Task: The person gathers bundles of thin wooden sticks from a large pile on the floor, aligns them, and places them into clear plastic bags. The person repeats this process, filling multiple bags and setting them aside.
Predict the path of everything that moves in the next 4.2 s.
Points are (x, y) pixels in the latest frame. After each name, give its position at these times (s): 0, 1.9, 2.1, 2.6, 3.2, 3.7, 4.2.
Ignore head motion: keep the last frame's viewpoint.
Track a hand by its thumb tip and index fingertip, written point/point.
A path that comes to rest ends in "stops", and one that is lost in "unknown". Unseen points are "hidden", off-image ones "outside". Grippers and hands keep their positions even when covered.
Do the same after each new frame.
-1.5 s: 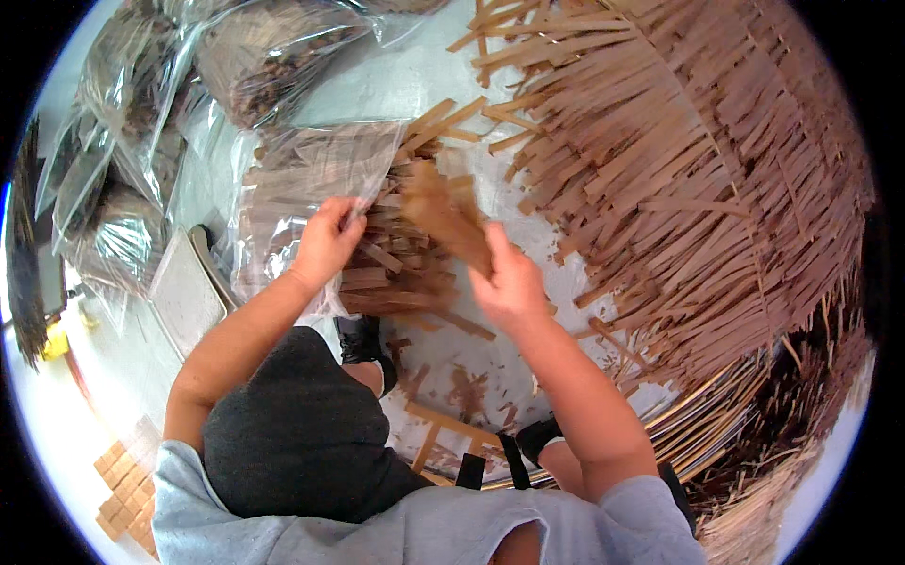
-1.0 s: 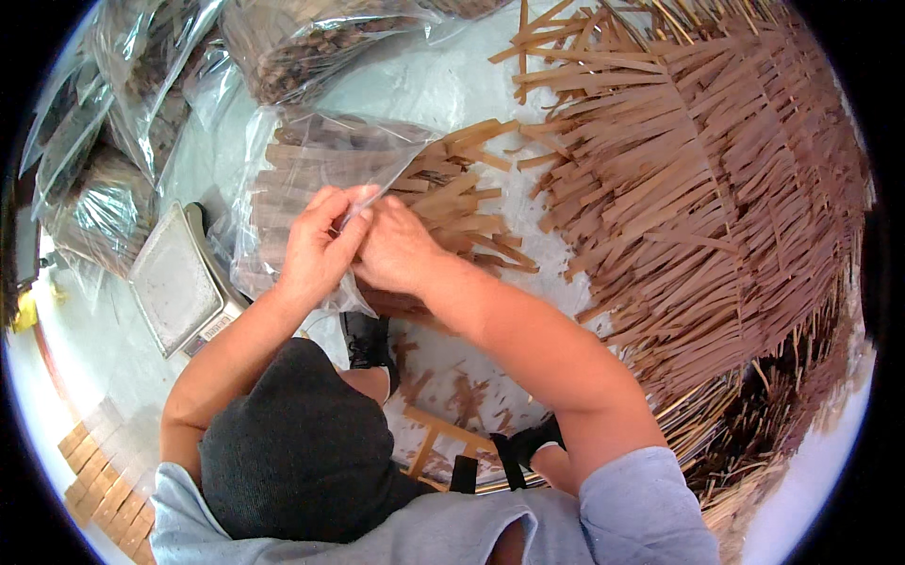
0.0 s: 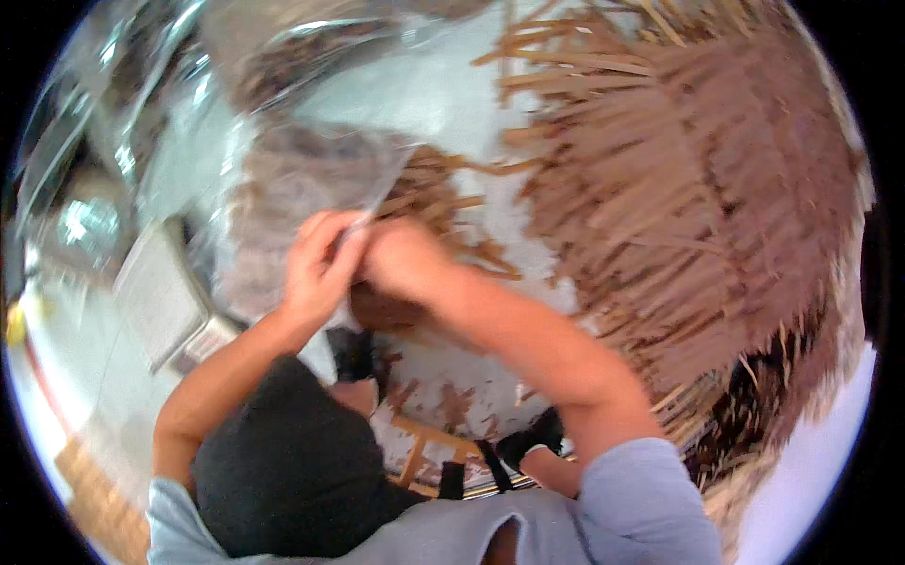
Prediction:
clear plastic bag of brown strips: (308, 205) (650, 415) stops
long thin wooden rod: (714, 198) (653, 334) (663, 369) (653, 380) (649, 375) (642, 362) (639, 361)
large bundle of folded brown strips: (643, 219) (609, 323) (625, 350) (630, 355) (621, 354) (613, 349) (614, 351)
left hand: (352, 238)/(356, 222) (371, 28)/(391, 46) (384, 34)/(410, 56) (417, 92)/(445, 109) (439, 101)/(466, 119) (493, 122)/(504, 124) (557, 222)/(558, 228)
right hand: (365, 266)/(360, 251) (715, 454)/(705, 449) (703, 448)/(705, 432) (698, 451)/(697, 437) (688, 433)/(683, 414) (684, 430)/(680, 410) (674, 415)/(664, 391)

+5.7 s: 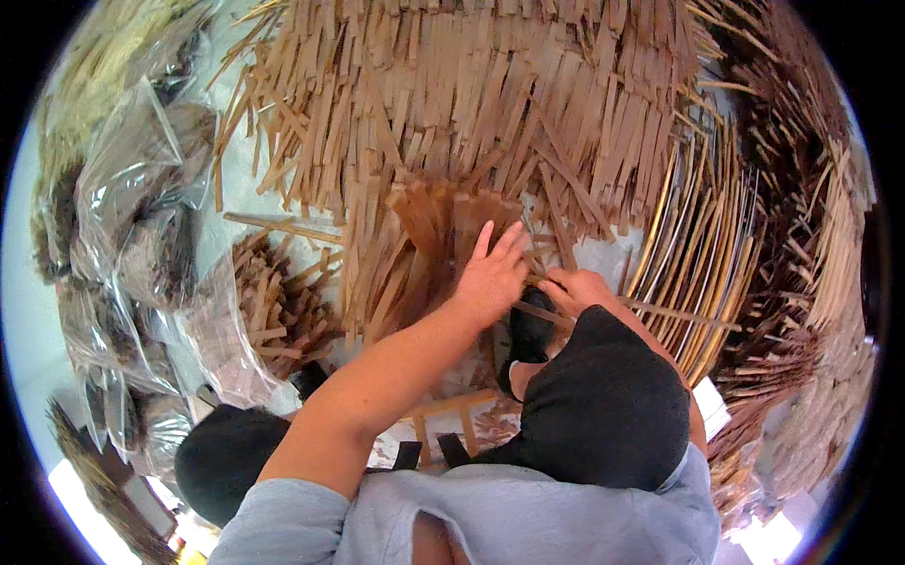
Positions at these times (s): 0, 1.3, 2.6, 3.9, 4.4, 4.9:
large bundle of folded brown strips: (424, 261) (420, 282) (386, 313) (417, 306) stops
left hand: (522, 283)/(527, 267) (403, 281)/(402, 267) (360, 295)/(373, 299) (369, 286)/(361, 302) (364, 287)/(361, 303) (362, 289)/(359, 307)
right hand: (549, 289)/(558, 282) (624, 448)/(612, 451) (404, 287)/(417, 275) (523, 232)/(533, 225) (502, 188)/(486, 194) (565, 177)/(567, 189)

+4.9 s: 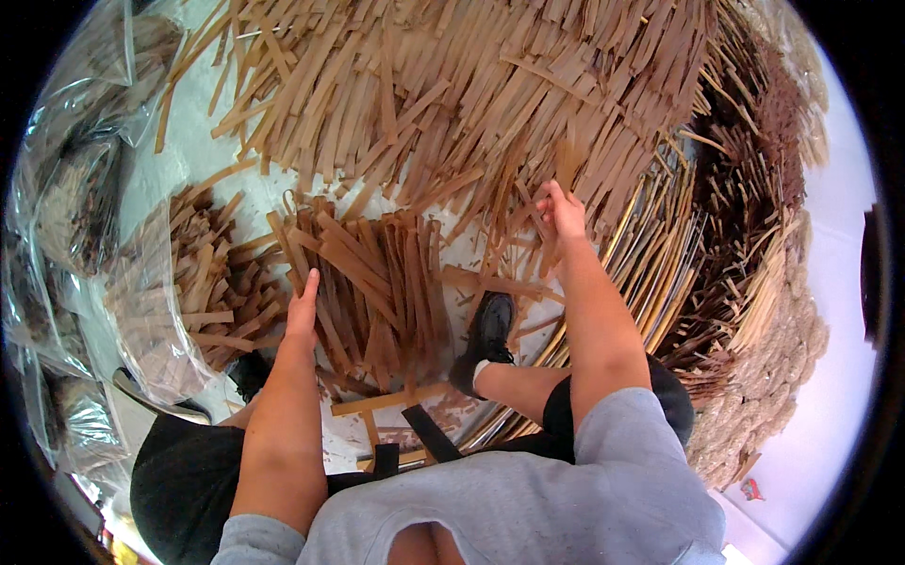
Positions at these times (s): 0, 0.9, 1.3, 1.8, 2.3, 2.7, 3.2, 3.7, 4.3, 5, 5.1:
large bundle of folded brown strips: (371, 297) (371, 294) (373, 294) (370, 292) (369, 292) (368, 293) (383, 297) (384, 289) (390, 290) (378, 298) (373, 295)
left hand: (316, 268)/(301, 286) (309, 272)/(307, 280) (315, 268)/(308, 283) (317, 268)/(302, 283) (317, 269)/(301, 286) (312, 267)/(313, 277) (294, 265)/(316, 280) (357, 268)/(335, 257) (359, 262)/(347, 246) (377, 306)/(326, 263) (377, 302)/(322, 259)
right hand: (548, 183)/(543, 194) (538, 191)/(552, 194) (545, 251)/(552, 234) (482, 284)/(504, 257) (484, 222)/(486, 206) (372, 290)/(387, 257) (460, 251)/(466, 242) (415, 254)/(421, 256) (364, 169)/(376, 152) (404, 273)/(403, 276) (406, 262)/(413, 263)

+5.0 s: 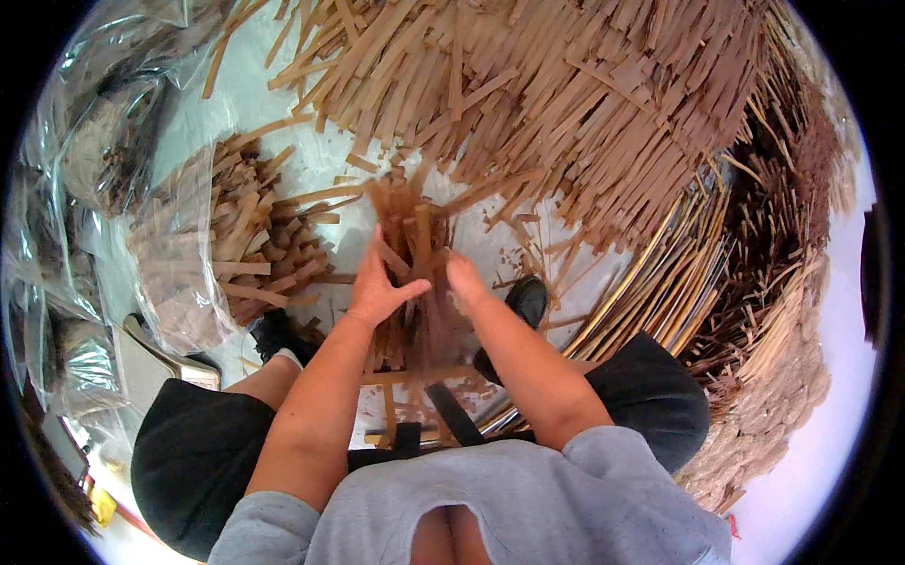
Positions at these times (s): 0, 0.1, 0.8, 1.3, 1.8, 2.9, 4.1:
clear plastic bag of brown strips: (181, 251) (181, 251) (181, 251) (181, 251) (181, 251) (181, 251) (158, 270)
large bundle of folded brown strips: (420, 271) (417, 268) (430, 273) (408, 259) (434, 244) (233, 208) (242, 223)
left hand: (420, 278)/(373, 228) (421, 275)/(370, 223) (429, 271)/(378, 224) (412, 239)/(387, 235) (441, 230)/(428, 224) (227, 248)/(221, 225) (181, 296)/(174, 278)
right hand: (447, 251)/(444, 255) (452, 240)/(458, 242) (661, 145)/(656, 153) (398, 272)/(428, 230) (415, 267)/(440, 228) (261, 247)/(235, 160) (274, 248)/(237, 183)

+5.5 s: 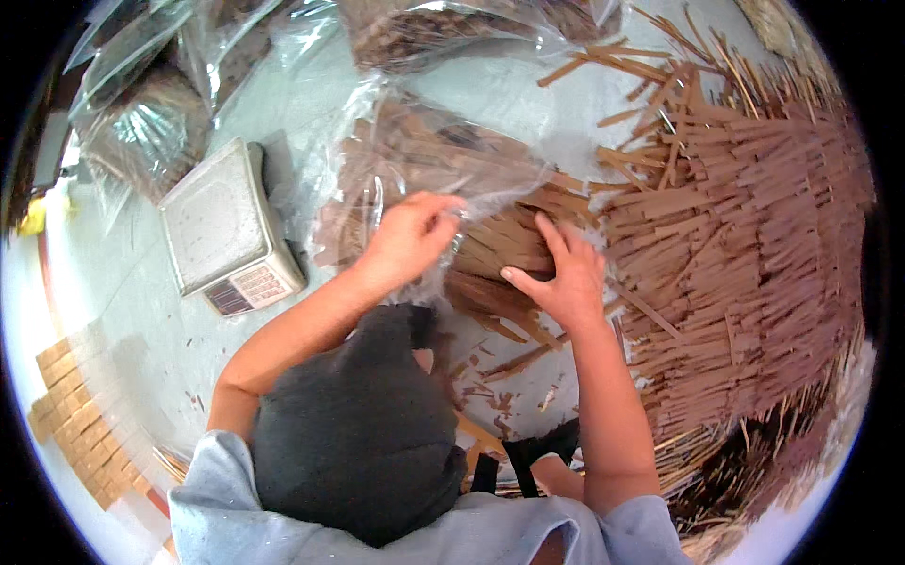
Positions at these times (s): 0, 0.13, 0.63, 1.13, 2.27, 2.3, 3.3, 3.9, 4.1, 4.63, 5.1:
clear plastic bag of brown strips: (417, 177) (420, 195) (418, 206) (429, 190) (444, 196) (446, 196) (435, 191) (451, 189) stops
large bundle of folded brown strips: (488, 233) (471, 222) (493, 237) (500, 224) (514, 230) (514, 230) (494, 223) (481, 228) (479, 219) stops
few long brown strips: hidden hidden hidden hidden (556, 343) (556, 343) (556, 343) (556, 343) (556, 343) (551, 344) (556, 318)
left hand: (452, 225)/(464, 212) (485, 283)/(496, 276) (310, 168)/(311, 168) (327, 145)/(322, 141) (421, 122)/(419, 101) (428, 120)/(425, 97) (385, 86)/(377, 73) (422, 139)/(429, 113) (421, 129)/(430, 105) (371, 168)/(380, 145) (351, 153)/(344, 121)
right hand: (510, 272)/(541, 216) (485, 284)/(499, 234) (563, 271)/(550, 268) (580, 181)/(565, 177) (606, 231)/(595, 237) (608, 228)/(599, 229) (579, 216)/(587, 200) (550, 204)/(554, 180) (562, 330)/(558, 320) (575, 375)/(579, 369) (510, 315)/(508, 313)

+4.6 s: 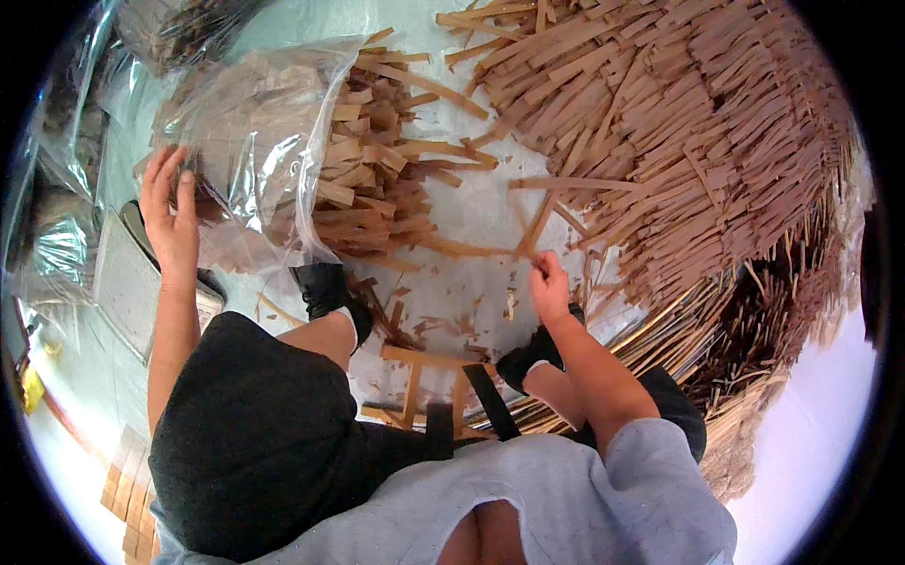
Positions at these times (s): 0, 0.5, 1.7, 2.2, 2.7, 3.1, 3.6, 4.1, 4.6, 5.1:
clear plastic bag of brown strips: (254, 155) (254, 155) (254, 155) (254, 155) (221, 141) (226, 126) (245, 137) (291, 149) stops
few long brown strips: (474, 250) (460, 221) (485, 224) (587, 153) (392, 79) (372, 128) (418, 113) hidden hidden hidden
thatch panel of brown strips on a rod: hidden hidden hidden hidden hidden hidden hidden (620, 163) (630, 178) (627, 197)
left hand: (188, 175)/(185, 150) (178, 170)/(161, 147) (186, 172)/(179, 147) (220, 170)/(216, 140) (284, 158)/(279, 149) (262, 166)/(267, 168) (289, 163)/(292, 161) (254, 161)/(269, 119) (566, 292)/(566, 275) (528, 294)/(525, 280)
right hand: (530, 270)/(533, 262) (424, 234)/(425, 232) (517, 217)/(500, 200) (580, 186)/(582, 184) (415, 104)/(389, 116) (288, 173)/(281, 210) (326, 198)/(323, 183) (649, 274)/(652, 269) (637, 243)/(629, 250) (632, 285)/(621, 282)

